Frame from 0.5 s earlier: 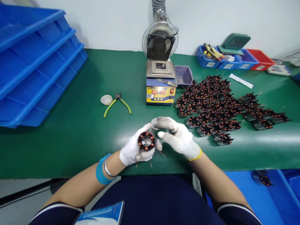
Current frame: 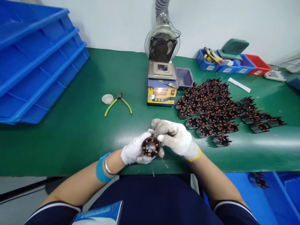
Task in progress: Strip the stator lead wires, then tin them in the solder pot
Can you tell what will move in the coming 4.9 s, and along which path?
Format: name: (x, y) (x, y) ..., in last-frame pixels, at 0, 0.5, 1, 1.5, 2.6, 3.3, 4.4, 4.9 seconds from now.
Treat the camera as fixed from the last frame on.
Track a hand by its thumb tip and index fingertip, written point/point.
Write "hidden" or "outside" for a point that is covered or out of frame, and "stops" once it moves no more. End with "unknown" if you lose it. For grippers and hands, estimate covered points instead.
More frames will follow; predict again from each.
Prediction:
black stator with copper windings: (150, 147) (155, 144) (156, 146) (159, 140) (168, 139) (173, 129) (161, 122) (171, 65)
left hand: (153, 130)/(161, 154) (152, 126)/(155, 146) (153, 129)/(162, 140) (155, 138)/(163, 132) (164, 138)/(159, 148) (137, 118)/(139, 127) (141, 112)/(141, 118) (144, 113)/(142, 118)
right hand: (158, 137)/(159, 139) (161, 139)/(157, 139) (164, 142)/(159, 142) (184, 129)/(182, 133) (166, 142)/(168, 133) (170, 132)/(172, 123) (161, 121)/(159, 123) (170, 61)/(174, 63)

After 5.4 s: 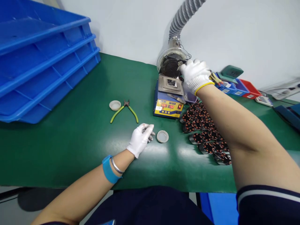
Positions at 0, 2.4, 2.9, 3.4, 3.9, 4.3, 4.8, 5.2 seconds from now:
black stator with copper windings: (182, 67) (246, 205) (244, 206) (259, 206) (267, 217) stops
black stator with copper windings: (206, 148) (206, 148) (206, 148) (206, 148) (208, 147) (161, 153) (148, 146) (153, 152)
left hand: (155, 124)/(151, 129) (157, 131)/(156, 131) unknown
right hand: (181, 71)/(183, 71) (240, 201)/(248, 204) (240, 199)/(244, 201) (254, 197)/(263, 199) (205, 153)/(204, 142) (166, 166)/(161, 154) (179, 178)/(173, 175) (173, 150)/(169, 154)

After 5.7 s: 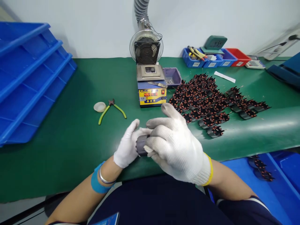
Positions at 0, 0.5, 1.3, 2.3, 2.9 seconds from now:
black stator with copper windings: (143, 146) (151, 149) (152, 142) (170, 136) (168, 127)
left hand: (138, 124)/(140, 135) (146, 131)/(153, 135) (163, 147)/(154, 129) (145, 125)/(149, 133) (126, 115)/(128, 122)
right hand: (149, 141)/(148, 142) (155, 145)/(153, 145) (155, 148)/(154, 131) (171, 140)/(169, 128) (166, 133)/(166, 121)

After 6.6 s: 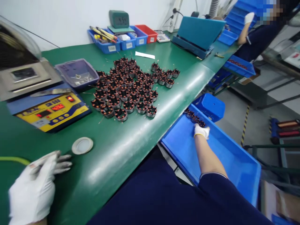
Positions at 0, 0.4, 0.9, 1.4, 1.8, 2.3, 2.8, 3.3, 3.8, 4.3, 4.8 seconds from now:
black stator with copper windings: (151, 111) (152, 113) (132, 136) (44, 194) (20, 224) outside outside (36, 224) (66, 185) (76, 166) (94, 140)
left hand: (60, 152)/(61, 153) (56, 155)/(58, 154) (25, 181)/(45, 170) outside/(46, 176) outside/(46, 200) outside outside/(6, 195) outside/(69, 187) (35, 190)/(55, 195) (62, 181)/(71, 186) outside/(31, 175)
right hand: (196, 124)/(206, 124) (151, 122)/(153, 112) (129, 146)/(128, 140) (65, 196)/(70, 184) (18, 206)/(19, 199) outside outside (42, 185)/(41, 194) (77, 185)/(43, 180) (83, 168)/(55, 163) (96, 147)/(82, 137)

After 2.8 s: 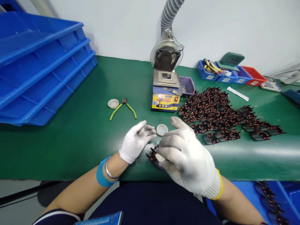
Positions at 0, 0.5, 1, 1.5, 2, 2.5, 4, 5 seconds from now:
black stator with copper windings: (156, 156) (160, 155) (167, 147) (174, 141) (177, 131) (169, 129) (177, 58) (267, 129)
left hand: (149, 122)/(152, 129) (164, 143)/(172, 151) (166, 138)/(160, 147) (172, 144)/(163, 149) (148, 118)/(147, 125) (147, 117)/(146, 123) (152, 117)/(148, 123) (153, 118)/(149, 120)
right hand: (163, 153)/(158, 152) (193, 144)/(190, 147) (168, 152)/(167, 136) (174, 145)/(177, 132) (175, 137)/(177, 125) (173, 135)/(168, 123) (171, 61)/(175, 60) (249, 134)/(248, 126)

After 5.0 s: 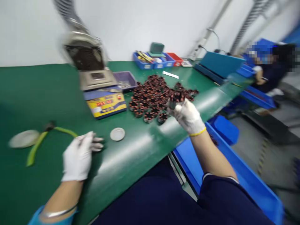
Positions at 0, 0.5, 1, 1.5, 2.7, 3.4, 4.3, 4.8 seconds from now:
black stator with copper windings: (176, 100) (227, 158) (220, 151) stops
black stator with copper windings: (149, 117) (149, 117) (149, 117) (144, 126) (106, 167) (100, 156) (124, 154) (129, 144)
right hand: (173, 107)/(173, 100) (221, 152)/(222, 153) (199, 134)/(212, 128) (144, 132)/(137, 120) (96, 162)/(97, 165) (113, 147)/(111, 152) (125, 155)/(110, 144) (130, 148)/(121, 135)

